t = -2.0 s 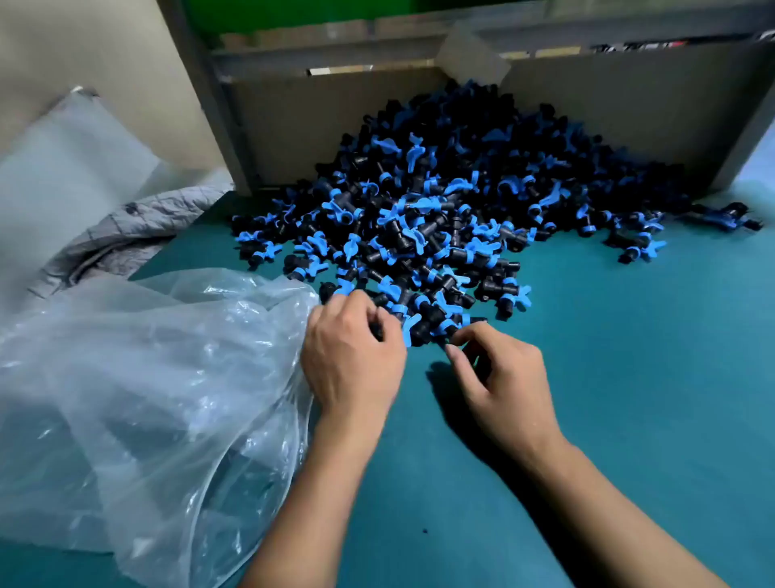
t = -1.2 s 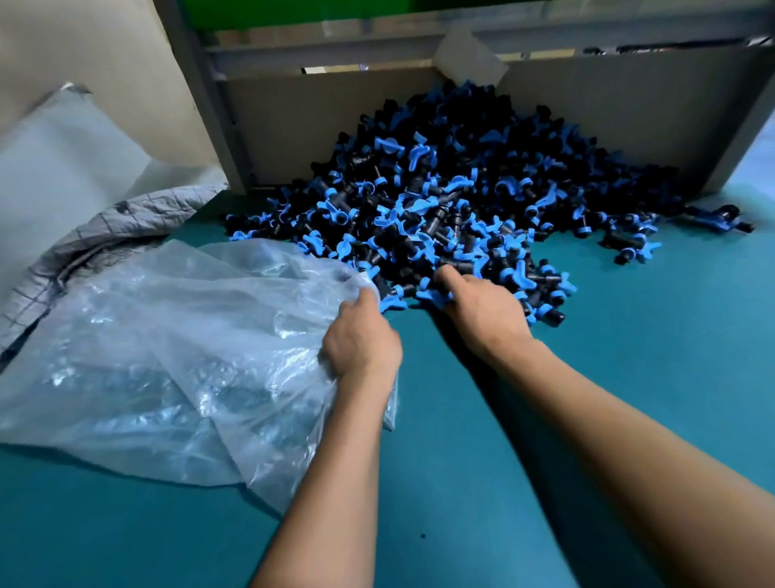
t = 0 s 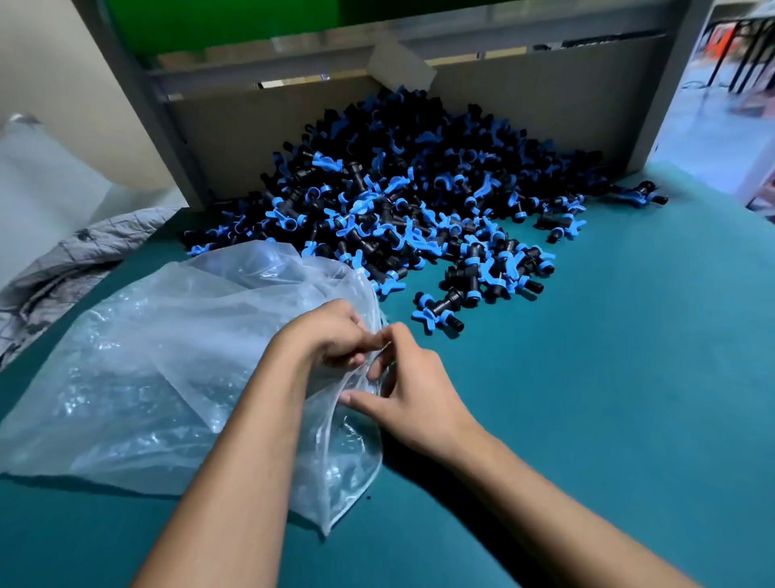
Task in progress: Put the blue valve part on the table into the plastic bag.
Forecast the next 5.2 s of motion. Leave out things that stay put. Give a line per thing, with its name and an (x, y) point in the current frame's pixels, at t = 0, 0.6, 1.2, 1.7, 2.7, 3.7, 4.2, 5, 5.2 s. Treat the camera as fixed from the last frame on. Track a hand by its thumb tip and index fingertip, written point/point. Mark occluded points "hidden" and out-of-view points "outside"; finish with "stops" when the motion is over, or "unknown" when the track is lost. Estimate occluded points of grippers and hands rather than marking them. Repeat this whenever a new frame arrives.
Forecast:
clear plastic bag: (200, 376) (226, 396) (252, 376) (263, 374) (274, 375) (279, 373) (280, 377) (284, 361) (283, 353)
black and blue valve: (436, 313) (436, 313) (445, 313) (465, 291) (448, 299) (479, 271) (449, 295) (293, 323) (253, 330)
left hand: (376, 348)/(362, 349) (386, 289)/(379, 290) (389, 296)/(391, 297) (388, 318)/(425, 297) (422, 303)/(423, 304) (418, 309)/(411, 297) (408, 301)/(405, 304) (403, 271)/(420, 267) (409, 250)/(432, 245)
right hand: (339, 395)/(371, 357) (358, 385)/(352, 364) (445, 326)/(451, 312) (494, 280)/(484, 281) (471, 292)/(467, 291) (498, 278)/(479, 286) (470, 294)/(465, 290) (370, 342)/(378, 339) (381, 316)/(382, 324)

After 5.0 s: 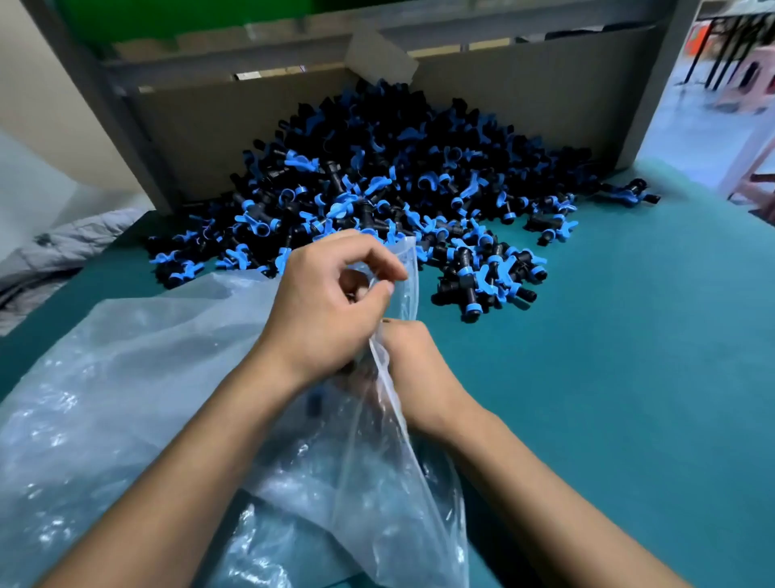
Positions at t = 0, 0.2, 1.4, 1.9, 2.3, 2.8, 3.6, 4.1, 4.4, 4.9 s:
clear plastic bag: (218, 430) (223, 421) (244, 418) (245, 420) (243, 422) (247, 422) (238, 425) (201, 434) (234, 424) (244, 422)
black and blue valve: (267, 340) (219, 350) stops
black and blue valve: (464, 289) (464, 289) (444, 318) (447, 311) (452, 307) (450, 284) (413, 331) (202, 405) stops
left hand: (383, 286)/(402, 282) (390, 261)/(415, 256) (432, 327)/(427, 321) (425, 318)/(417, 323) (421, 311)/(413, 325) (430, 302)/(425, 317) (380, 297)/(382, 278) (404, 262)/(428, 241) (417, 307)/(441, 287) (411, 336)/(424, 314)
right hand: (348, 364)/(357, 361) (359, 337)/(360, 346) (460, 316)/(459, 306) (465, 309)/(466, 300) (488, 295)/(496, 288) (453, 314)/(465, 299) (431, 349)/(420, 322) (361, 364)/(359, 354) (460, 310)/(458, 313) (519, 296)/(520, 286)

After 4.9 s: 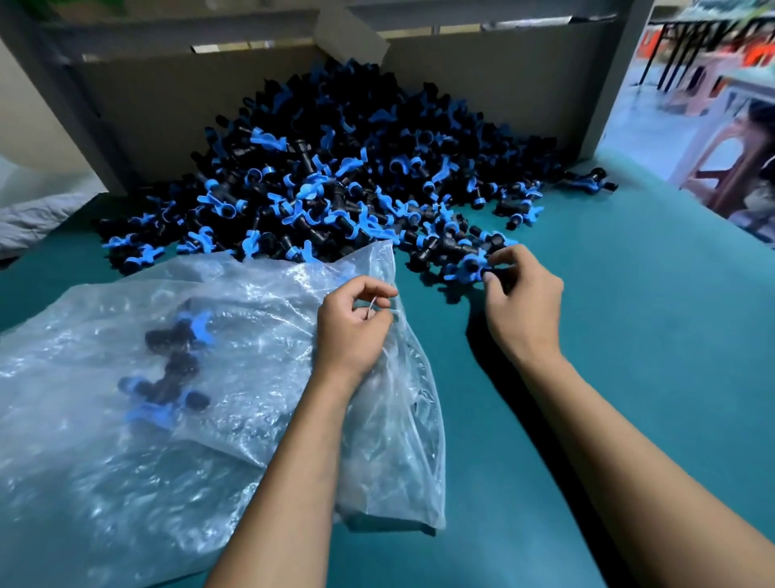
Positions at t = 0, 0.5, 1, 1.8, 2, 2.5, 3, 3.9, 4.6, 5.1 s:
clear plastic bag: (212, 406) (213, 410) (216, 406) (218, 408) (216, 406) (216, 409) (217, 407) (194, 411) (212, 408) (241, 396)
black and blue valve: (470, 267) (434, 284) (423, 299) (436, 288) (421, 274) (427, 294) (444, 268) (382, 310) (234, 351) (234, 351)
left hand: (384, 316)/(397, 294) (409, 290)/(409, 286) (417, 309)/(410, 298) (409, 302)/(407, 301) (404, 279)/(402, 294) (422, 317)/(415, 290) (417, 305)/(399, 292) (350, 250)/(352, 246) (395, 270)/(402, 261) (411, 290)/(409, 280)
right hand: (489, 275)/(490, 266) (467, 273)/(465, 285) (432, 301)/(436, 296) (474, 269)/(471, 275) (422, 300)/(444, 281) (455, 285)/(444, 294) (452, 290)/(460, 276) (377, 313)/(381, 317) (366, 309)/(346, 292) (515, 300)/(533, 283)

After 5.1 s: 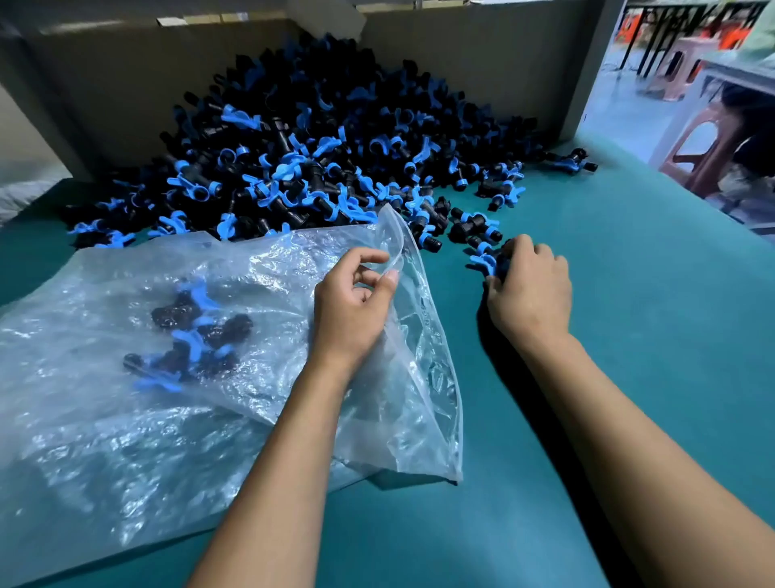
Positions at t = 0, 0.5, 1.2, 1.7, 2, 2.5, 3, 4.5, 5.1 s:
black and blue valve: (494, 259) (440, 253) (415, 272) (416, 267) (414, 277) (416, 256) (460, 233) (267, 333) (267, 333)
black and blue valve: (475, 229) (475, 229) (475, 229) (475, 229) (475, 229) (475, 229) (475, 229) (468, 229) (445, 256)
left hand: (391, 270)/(389, 261) (356, 279)/(378, 238) (402, 273)/(404, 274) (396, 277)/(390, 285) (411, 291)/(405, 296) (400, 259)/(401, 290) (385, 278)/(380, 250) (386, 293)/(396, 261) (384, 269)/(397, 272)
right hand: (497, 280)/(514, 263) (462, 254)/(461, 242) (430, 268)/(430, 266) (444, 262)/(443, 259) (434, 266)/(434, 261) (404, 281)/(430, 261) (480, 243)/(456, 254) (479, 258)/(475, 220) (457, 264)/(464, 251)

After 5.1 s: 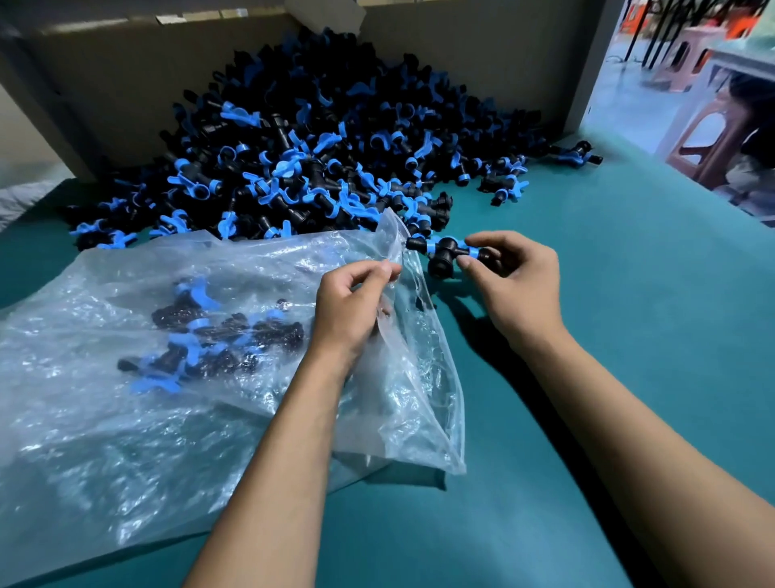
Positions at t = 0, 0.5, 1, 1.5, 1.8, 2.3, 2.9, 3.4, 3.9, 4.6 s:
black and blue valve: (448, 252) (418, 280) (416, 277) (415, 278) (430, 263) (424, 249) (442, 230) (368, 278) (261, 346) (261, 346)
black and blue valve: hidden hidden hidden hidden hidden hidden hidden hidden (434, 219) (482, 231)
left hand: (386, 266)/(399, 269) (399, 267)/(401, 275) (412, 286)/(410, 270) (412, 286)/(412, 272) (405, 278)/(405, 272) (410, 254)/(409, 272) (375, 262)/(372, 239) (390, 216)/(417, 187) (376, 279)/(396, 255) (381, 285)/(396, 271)
right hand: (460, 260)/(467, 246) (429, 279)/(439, 260) (432, 279)/(434, 264) (430, 280)/(434, 260) (463, 250)/(475, 236) (417, 276)/(441, 261) (454, 250)/(447, 244) (351, 296)/(323, 290) (437, 249)/(425, 219) (484, 239)/(483, 237)

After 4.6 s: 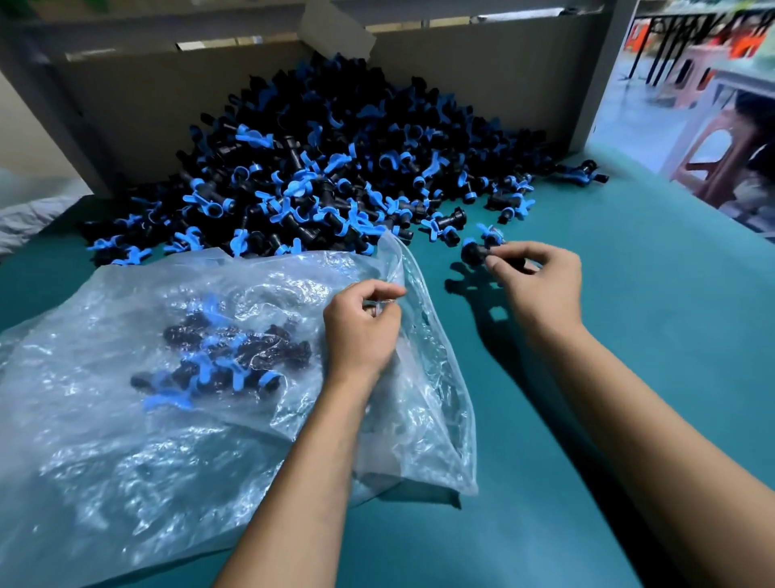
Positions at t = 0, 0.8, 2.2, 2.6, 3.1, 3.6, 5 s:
black and blue valve: (489, 251) (428, 296) (471, 246) (419, 286) (340, 357) (258, 430) (258, 430)
black and blue valve: hidden (485, 251) (485, 251) (485, 251) (485, 251) (477, 250) (419, 269)
left hand: (388, 303)/(404, 289) (423, 297)/(414, 292) (382, 272)/(390, 269) (363, 263)/(371, 256) (365, 241)/(387, 231) (400, 286)/(417, 284) (414, 280)/(413, 284)
right hand: (491, 258)/(490, 257) (438, 297)/(441, 285) (484, 258)/(467, 263) (435, 293)/(440, 284) (369, 373)/(368, 368) (458, 298)/(454, 263) (443, 290)/(433, 286)

